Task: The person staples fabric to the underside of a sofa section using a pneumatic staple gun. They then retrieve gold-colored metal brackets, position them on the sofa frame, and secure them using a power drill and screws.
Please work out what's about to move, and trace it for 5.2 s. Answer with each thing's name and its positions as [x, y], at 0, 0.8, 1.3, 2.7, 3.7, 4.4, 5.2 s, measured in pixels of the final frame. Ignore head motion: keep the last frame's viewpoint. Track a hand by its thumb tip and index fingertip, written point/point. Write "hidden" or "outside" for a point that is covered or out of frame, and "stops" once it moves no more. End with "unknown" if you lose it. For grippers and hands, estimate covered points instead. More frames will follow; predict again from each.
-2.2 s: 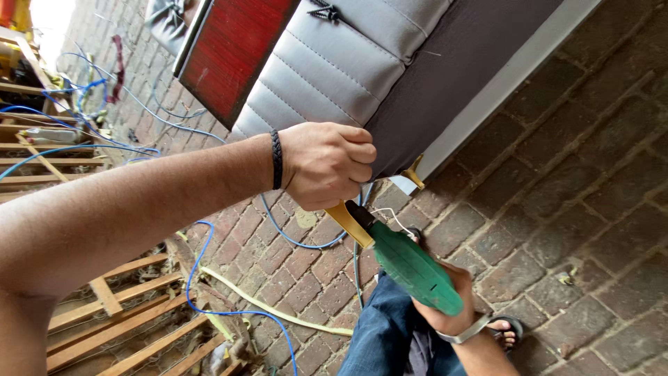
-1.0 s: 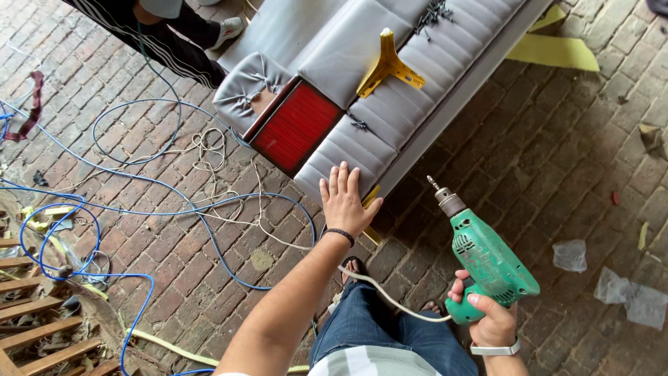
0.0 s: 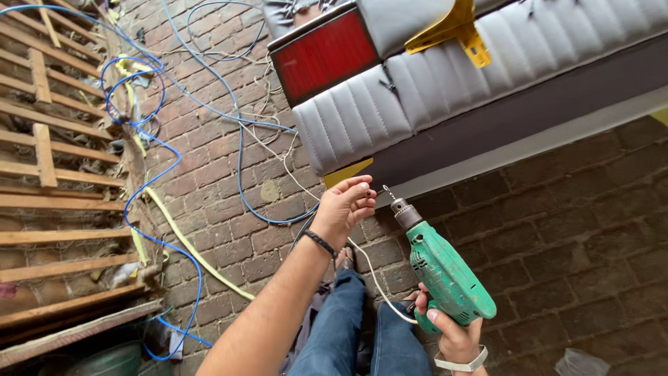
green power drill: [445, 276] [428, 275] [399, 255] [395, 242] [421, 244] [417, 270] [409, 260]
black screw: [372, 191] [371, 185] [368, 170] hidden hidden hidden hidden
black screw: hidden hidden hidden hidden [379, 83] [351, 199] [359, 190]
left hand: [365, 186]/[369, 180] [372, 186]/[372, 178] [367, 176]/[376, 175] [351, 118]/[343, 88] [381, 82]/[381, 80] [338, 190]/[344, 190] [362, 191]/[371, 186]
right hand: [434, 312]/[436, 280] [420, 296]/[421, 275] [394, 279]/[397, 261] [386, 261]/[389, 249] [407, 270]/[414, 256] [414, 296]/[414, 279] [412, 285]/[410, 270]

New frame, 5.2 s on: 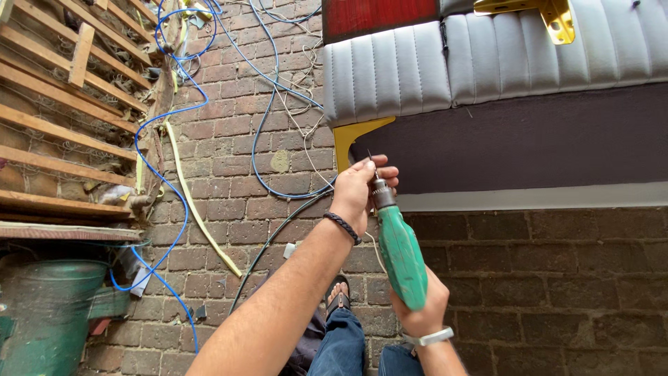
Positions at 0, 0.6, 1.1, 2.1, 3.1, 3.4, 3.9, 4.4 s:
green power drill: [401, 253] [384, 229] [376, 214] [373, 220] [361, 195] [359, 194] [344, 191] [386, 222]
black screw: [369, 156] [362, 146] [361, 144] [361, 143] hidden hidden hidden hidden
left hand: [372, 160]/[384, 159] [375, 156]/[368, 138] [396, 226]/[360, 199] [371, 174]/[363, 137] [373, 188]/[373, 186] [312, 130]/[320, 153] [340, 49]/[304, 36] [360, 153]/[338, 125]
right hand: [394, 282]/[398, 263] [375, 254]/[384, 235] [370, 250]/[384, 235] [376, 247]/[385, 232] [362, 227]/[371, 218] [359, 225]/[364, 212] [353, 222]/[361, 201] [381, 256]/[391, 241]

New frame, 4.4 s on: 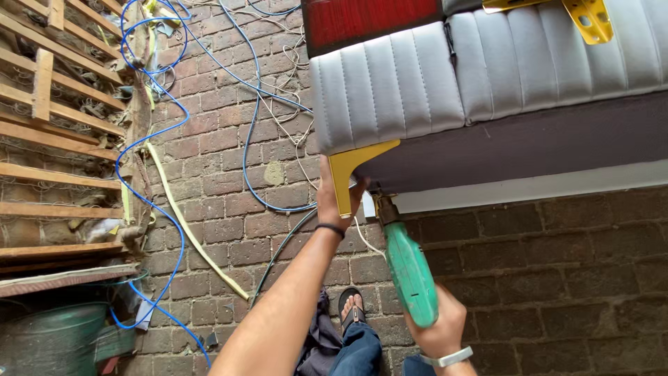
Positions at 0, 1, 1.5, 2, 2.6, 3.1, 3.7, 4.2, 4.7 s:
green power drill: [409, 269] [480, 331] outside outside [416, 39] [391, 8] [403, 34] stops
left hand: [366, 180]/[338, 152] [377, 252]/[363, 242] [483, 334]/[486, 319] outside outside/[387, 15] [417, 3]/outside [514, 303]/[480, 292] [521, 300]/[476, 301] [510, 331]/[489, 328]
right hand: [404, 299]/[414, 281] [464, 371]/[472, 347] outside outside/[612, 368] [477, 152]/[473, 135] [545, 64]/[520, 63] [586, 97]/[552, 95] [577, 105]/[540, 105] [552, 109]/[513, 109]

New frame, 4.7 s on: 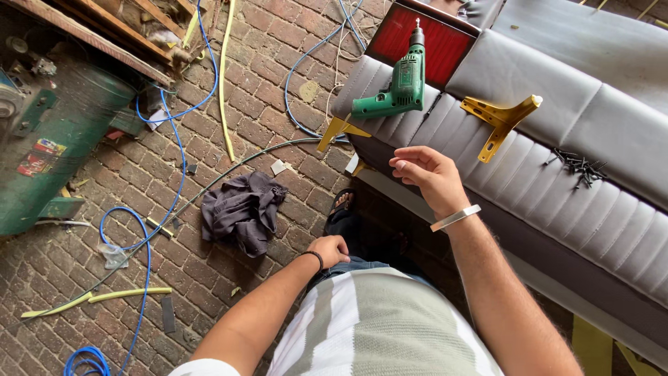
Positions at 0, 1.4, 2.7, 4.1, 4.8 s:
white earbud case: hidden [315, 240] [346, 151] [382, 140] [304, 199]
white earbud: hidden hidden [364, 152] [379, 137] hidden
left hand: [349, 259]/[343, 254] [322, 245]/[314, 232] [345, 133]/[360, 140] [371, 118]/[384, 131] [305, 207]/[306, 208]
right hand: [400, 163]/[396, 154] [481, 194]/[472, 190] [362, 161]/[369, 150] [393, 154]/[394, 144] [361, 170]/[363, 167]

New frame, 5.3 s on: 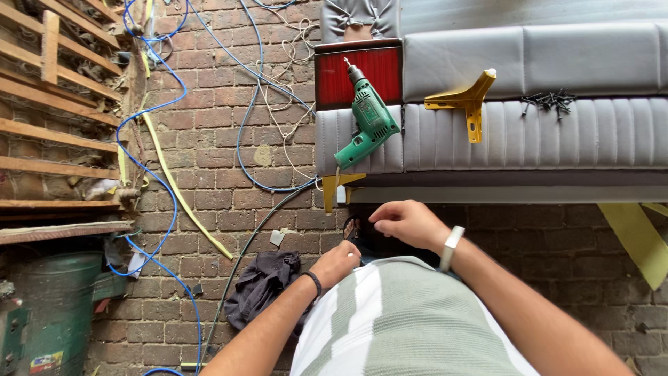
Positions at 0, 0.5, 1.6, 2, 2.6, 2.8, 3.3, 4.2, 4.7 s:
green power drill: [372, 114] [372, 114] [372, 114] [373, 114] [420, 179] [484, 207] [579, 265] [603, 263] [558, 237]
white earbud case: [352, 254] [341, 268] hidden hidden hidden hidden hidden hidden hidden
left hand: [356, 262]/[357, 254] [341, 276]/[342, 260] [340, 272]/[345, 262] [372, 160]/[352, 131] [410, 229]/[403, 187] [425, 211]/[420, 209] [528, 129]/[526, 113] [527, 111]/[524, 111] [400, 123]/[394, 105]
right hand: [379, 227]/[374, 222] [361, 276]/[362, 269] [350, 231]/[349, 223] [390, 194]/[389, 191] [401, 203]/[394, 184] [455, 242]/[464, 212] [544, 291]/[555, 270] [583, 299]/[593, 269] [541, 279]/[547, 245]

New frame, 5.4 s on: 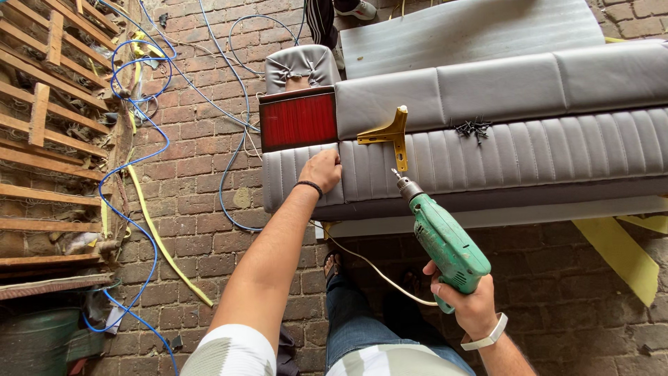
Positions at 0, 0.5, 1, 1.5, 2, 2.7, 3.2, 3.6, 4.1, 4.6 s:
green power drill: [447, 242] [419, 235] [400, 235] [413, 238] [440, 283] [410, 298] [399, 267] [398, 255] [392, 261] [388, 280]
gold metal sofa leg bracket: [395, 133] [395, 133] [395, 133] [395, 133] [395, 139] [351, 246] [344, 217] [345, 218] [355, 215] [360, 213]
black screw: hidden [335, 174] [353, 160] [395, 151] [440, 179] [402, 220] [394, 200] [388, 190] [381, 197] [377, 220]
left hand: [338, 166]/[335, 161] [333, 164]/[334, 162] [351, 157]/[352, 158] [376, 152]/[388, 163] [386, 146]/[378, 137] [339, 245]/[337, 240] [337, 211]/[337, 211] [340, 212]/[336, 214] [348, 212]/[345, 210] [352, 210]/[346, 209]
right hand: [436, 287]/[435, 252] [411, 276]/[409, 253] [399, 273]/[392, 256] [391, 267]/[397, 252] [407, 304]/[423, 282] [391, 313]/[400, 297] [384, 277]/[388, 263] [390, 260]/[389, 255] [376, 277]/[382, 262] [373, 294]/[382, 280]

